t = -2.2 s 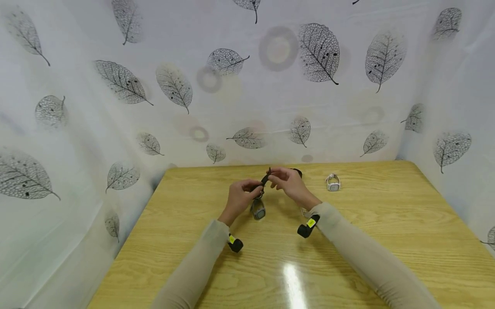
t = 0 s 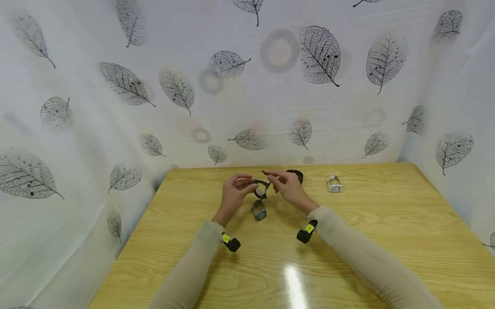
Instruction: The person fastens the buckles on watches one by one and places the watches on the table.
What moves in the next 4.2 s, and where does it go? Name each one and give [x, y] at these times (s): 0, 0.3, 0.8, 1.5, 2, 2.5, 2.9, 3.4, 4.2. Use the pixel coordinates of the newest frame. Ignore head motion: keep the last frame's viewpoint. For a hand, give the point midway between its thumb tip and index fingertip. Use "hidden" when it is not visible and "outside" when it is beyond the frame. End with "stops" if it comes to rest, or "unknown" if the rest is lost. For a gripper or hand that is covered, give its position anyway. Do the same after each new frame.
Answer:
right hand: [266, 176] [262, 180] [262, 185] [262, 189] [265, 184] stops

